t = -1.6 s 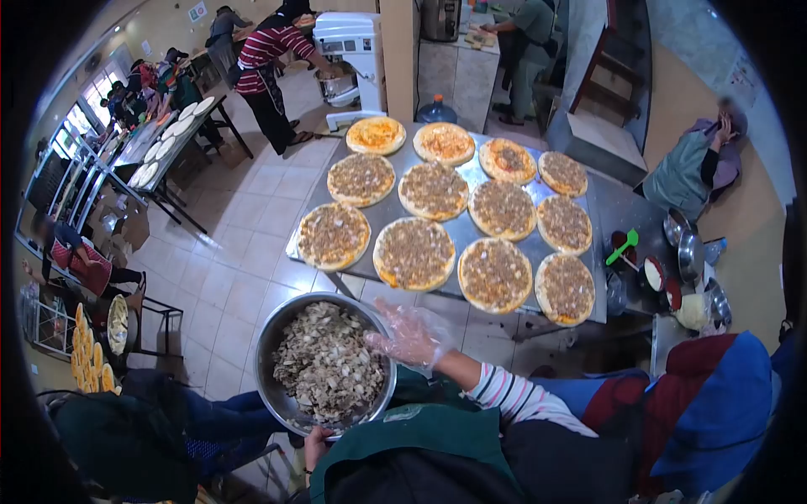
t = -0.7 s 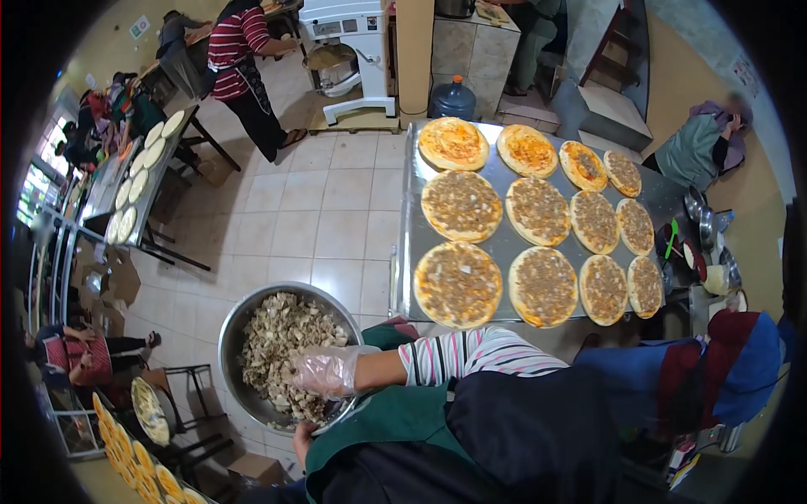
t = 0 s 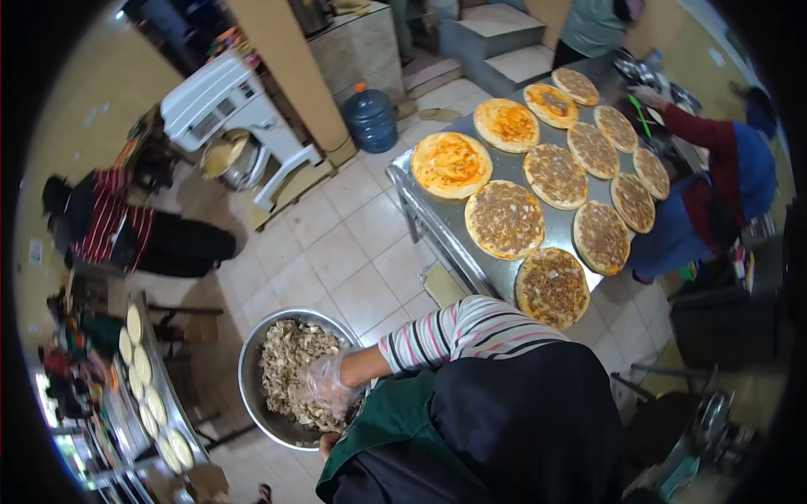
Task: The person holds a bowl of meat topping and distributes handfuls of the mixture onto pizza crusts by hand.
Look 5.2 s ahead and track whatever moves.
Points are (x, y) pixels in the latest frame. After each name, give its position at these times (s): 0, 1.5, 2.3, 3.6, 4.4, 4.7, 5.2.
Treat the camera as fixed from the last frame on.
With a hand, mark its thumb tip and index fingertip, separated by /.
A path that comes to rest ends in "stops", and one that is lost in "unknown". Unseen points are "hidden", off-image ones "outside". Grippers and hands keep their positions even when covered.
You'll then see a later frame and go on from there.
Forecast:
steel bowl of meat topping: (303, 378) (403, 63) (520, 47) (573, 51) stops
handful of meat topping: (318, 384) (408, 44) (539, 17) (555, 109) (564, 91) (563, 94) (560, 100)
left hand: (332, 426)/(334, 428) (359, 58)/(359, 58) (491, 27)/(489, 26) (555, 28)/(556, 34) stops
right hand: (336, 410)/(304, 389) (396, 51)/(407, 45) (536, 21)/(535, 23) (555, 111)/(559, 117) (560, 88)/(561, 92) (564, 92)/(563, 97) (572, 104)/(569, 109)

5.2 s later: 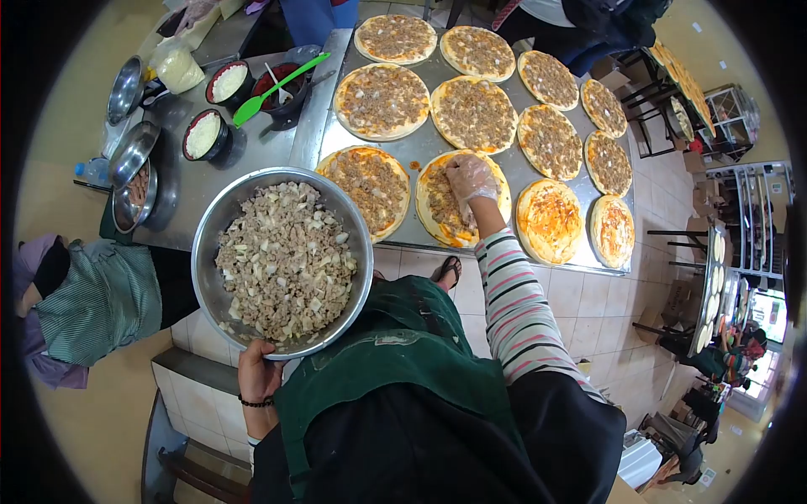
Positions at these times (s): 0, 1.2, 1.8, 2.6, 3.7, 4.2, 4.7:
steel bowl of meat topping: (282, 263) (349, 242) (323, 251) (329, 252) (341, 257) (344, 259) (327, 255)
left hand: (267, 345)/(272, 336) (319, 318)/(324, 312) (305, 333)/(310, 308) (307, 333)/(310, 310) (312, 332)/(320, 317) (310, 331)/(319, 320) (300, 327)/(307, 302)
right hand: (452, 170)/(453, 172) (431, 204)/(424, 205) (462, 161)/(460, 160) (484, 166)/(483, 167) (463, 228)/(461, 222) (350, 308)/(346, 305) (448, 190)/(447, 184)

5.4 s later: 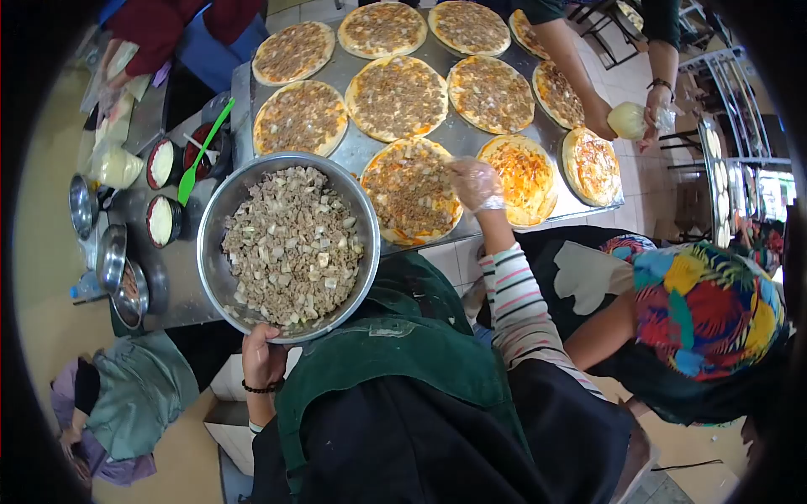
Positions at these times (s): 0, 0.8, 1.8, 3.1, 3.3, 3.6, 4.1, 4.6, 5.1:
steel bowl of meat topping: (289, 247) (322, 189) (299, 186) (277, 194) (277, 195) (275, 197) (323, 189) (404, 190) (432, 202)
handful of meat topping: hidden hidden hidden hidden hidden hidden hidden (399, 201) (552, 167)
left hand: (271, 336)/(278, 311) (270, 255)/(284, 236) (251, 251)/(265, 237) (239, 262)/(250, 246) (239, 265)/(251, 249) (239, 267)/(251, 251) (278, 254)/(286, 241) (347, 249)/(351, 246) (405, 275)/(410, 260)
right hand: (453, 173)/(453, 170) (318, 242)/(314, 231) (450, 190)/(452, 184) (435, 152)/(438, 153) (413, 146)/(415, 146) (398, 154)/(401, 154) (300, 182)/(323, 133) (376, 207)/(372, 194) (546, 162)/(533, 154)

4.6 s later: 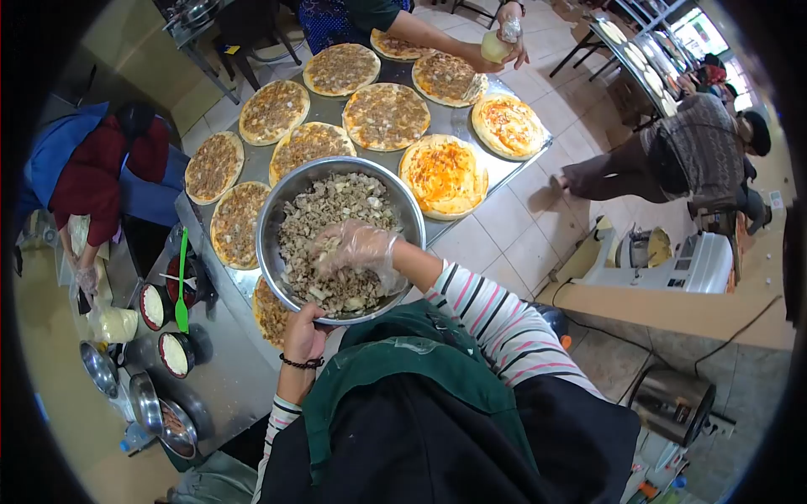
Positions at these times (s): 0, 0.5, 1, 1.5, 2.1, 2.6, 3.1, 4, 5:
steel bowl of meat topping: (340, 241) (370, 237) (353, 273) (356, 273) (351, 266) (350, 270) (346, 276) (336, 285) (364, 261)
handful of meat topping: (338, 252) (458, 148) (445, 169) (445, 173) (440, 174) (442, 170) (443, 172) (435, 178) (446, 170)
left hand: (320, 308)/(321, 305) (376, 307)/(375, 293) (377, 341)/(376, 326) (378, 341)/(381, 328) (371, 336)/(372, 321) (369, 339)/(368, 322) (368, 345)/(365, 328) (360, 355)/(354, 337) (379, 333)/(378, 318)
right hand: (321, 266)/(317, 257) (442, 151)/(431, 150) (451, 161)/(449, 161) (452, 161)/(450, 160) (442, 167)/(435, 165) (426, 182)/(422, 178) (438, 196)/(431, 191) (420, 154)/(421, 152) (460, 176)/(457, 176)

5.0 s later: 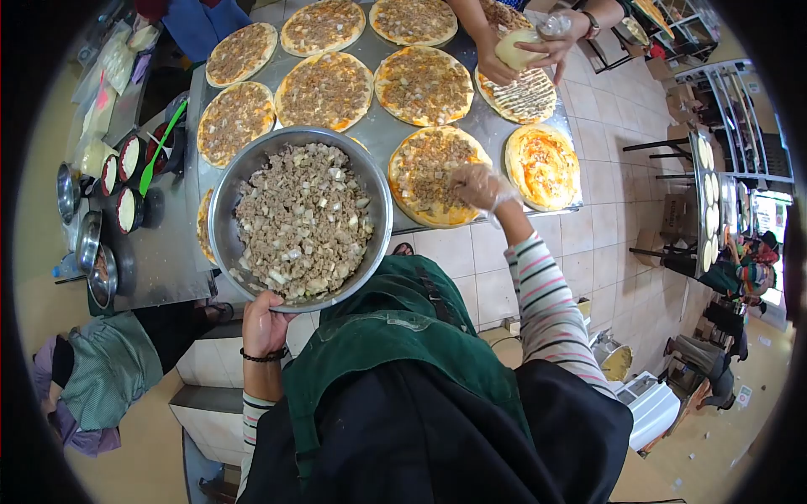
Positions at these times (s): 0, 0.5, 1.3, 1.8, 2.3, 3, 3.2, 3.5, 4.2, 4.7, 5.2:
steel bowl of meat topping: (300, 219) (342, 207) (325, 215) (317, 218) (313, 217) (304, 219) (302, 218) (301, 218) (308, 215) stops
left hand: (274, 297)/(284, 281) (317, 280)/(324, 259) (300, 290)/(309, 272) (296, 295)/(305, 278) (287, 295)/(298, 281) (279, 296)/(290, 282) (277, 295)/(287, 283) (276, 293)/(281, 290) (279, 291)/(289, 280) (287, 290)/(294, 283) (288, 291)/(295, 266)
right hand: (457, 186)/(455, 185) (372, 253)/(359, 237) (487, 164)/(482, 164) (458, 140)/(456, 137) (481, 188)/(471, 180) (439, 211)/(437, 204) (427, 207)/(423, 202) (475, 163)/(474, 161) (485, 188)/(479, 181) (479, 202)/(477, 200) (465, 139)/(468, 140)

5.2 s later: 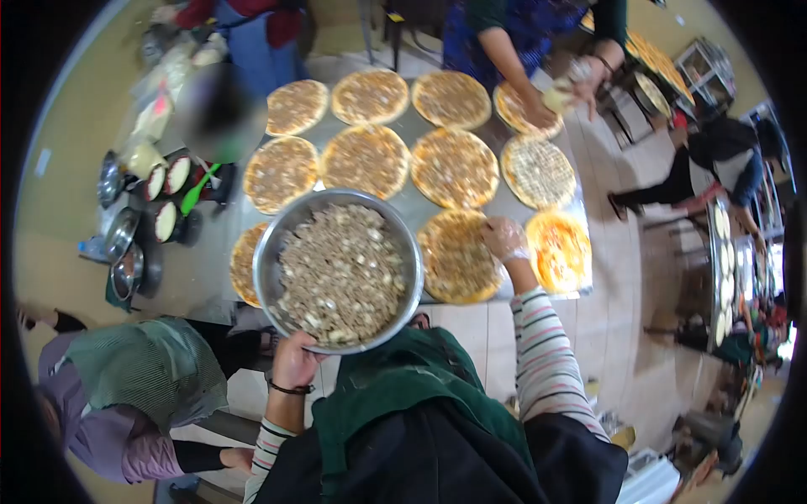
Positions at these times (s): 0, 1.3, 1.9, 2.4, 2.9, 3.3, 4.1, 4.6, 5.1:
steel bowl of meat topping: (338, 271) (270, 298) (249, 296) (215, 299) (204, 284) (208, 305) (306, 387) (311, 423) (344, 425)
left hand: (307, 337)/(317, 317) (278, 347)/(281, 338) (257, 343)/(263, 338) (225, 343)/(233, 338) (214, 332)/(219, 337) (226, 359)/(233, 358) (359, 437)/(354, 435) (354, 469)/(349, 462) (365, 469)/(361, 463)
right hand: (484, 224)/(488, 224) (268, 227)/(271, 200) (297, 226)/(297, 192) (288, 221)/(290, 180) (273, 236)/(289, 182) (190, 342)/(174, 321) (332, 412)/(331, 409) (330, 466)/(326, 457) (351, 468)/(347, 462)

